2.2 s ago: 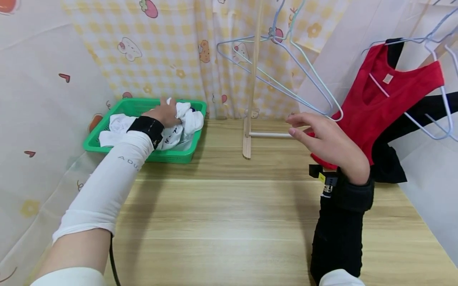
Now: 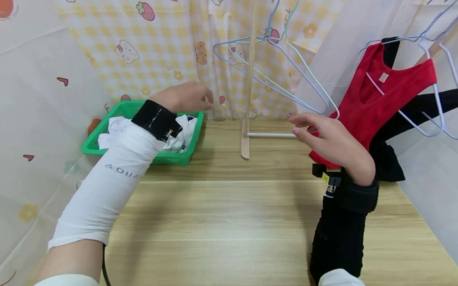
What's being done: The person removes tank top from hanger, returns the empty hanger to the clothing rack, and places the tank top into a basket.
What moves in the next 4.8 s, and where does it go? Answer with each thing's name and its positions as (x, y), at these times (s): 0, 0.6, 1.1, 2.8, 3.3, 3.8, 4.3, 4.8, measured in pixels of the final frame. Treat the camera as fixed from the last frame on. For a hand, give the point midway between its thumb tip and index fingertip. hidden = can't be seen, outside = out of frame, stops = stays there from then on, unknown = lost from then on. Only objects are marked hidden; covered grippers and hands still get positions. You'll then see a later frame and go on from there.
red tank top: (371, 105) (371, 105) (371, 105) hidden hidden (361, 113) (348, 152) (329, 155)
light blue wire hanger: (408, 77) (408, 77) (408, 77) hidden hidden (400, 67) (369, 129) (347, 146)
left hand: (208, 107) (213, 97) (203, 112) (200, 116) (199, 118) (199, 119) (200, 121) (201, 123)
right hand: (289, 126) (305, 121) (299, 115) unknown

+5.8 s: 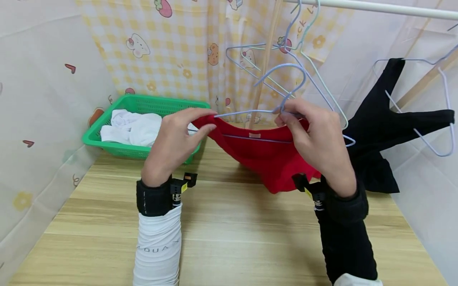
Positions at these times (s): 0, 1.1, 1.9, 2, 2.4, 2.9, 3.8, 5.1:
red tank top: (268, 155) (252, 162) (257, 151) (257, 154) (261, 160) (261, 170) (260, 175) (260, 175)
light blue wire hanger: (272, 126) (263, 134) (276, 125) (275, 126) (277, 123) (299, 111) (394, 118) (351, 80)
left hand: (212, 121) (210, 117) (188, 106) (193, 109) (217, 123) (231, 137) (222, 136) (220, 137)
right hand: (279, 114) (271, 114) (303, 106) (303, 106) (306, 105) (337, 104) (451, 114) (361, 56)

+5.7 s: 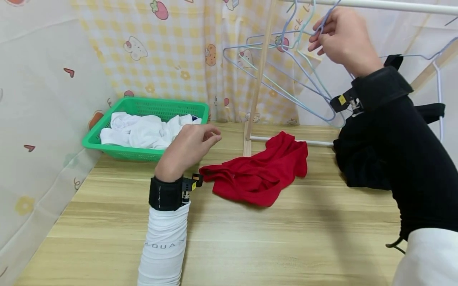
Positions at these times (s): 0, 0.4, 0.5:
light blue wire hanger: (309, 64) (297, 76) (297, 76)
right hand: (316, 31) (303, 44) (303, 44)

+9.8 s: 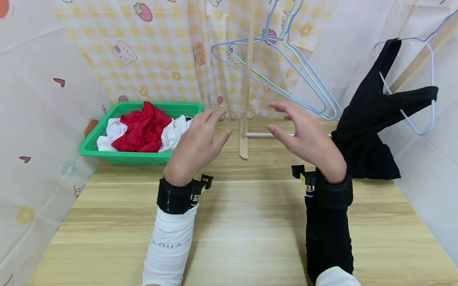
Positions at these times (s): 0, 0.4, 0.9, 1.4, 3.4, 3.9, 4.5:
black tank top: (370, 113) (370, 113) (370, 113) (365, 113) hidden hidden (332, 158)
light blue wire hanger: (411, 76) (411, 76) (411, 76) (407, 75) hidden hidden (311, 134)
right hand: (268, 115) (302, 98) (428, 79) (436, 92) unknown

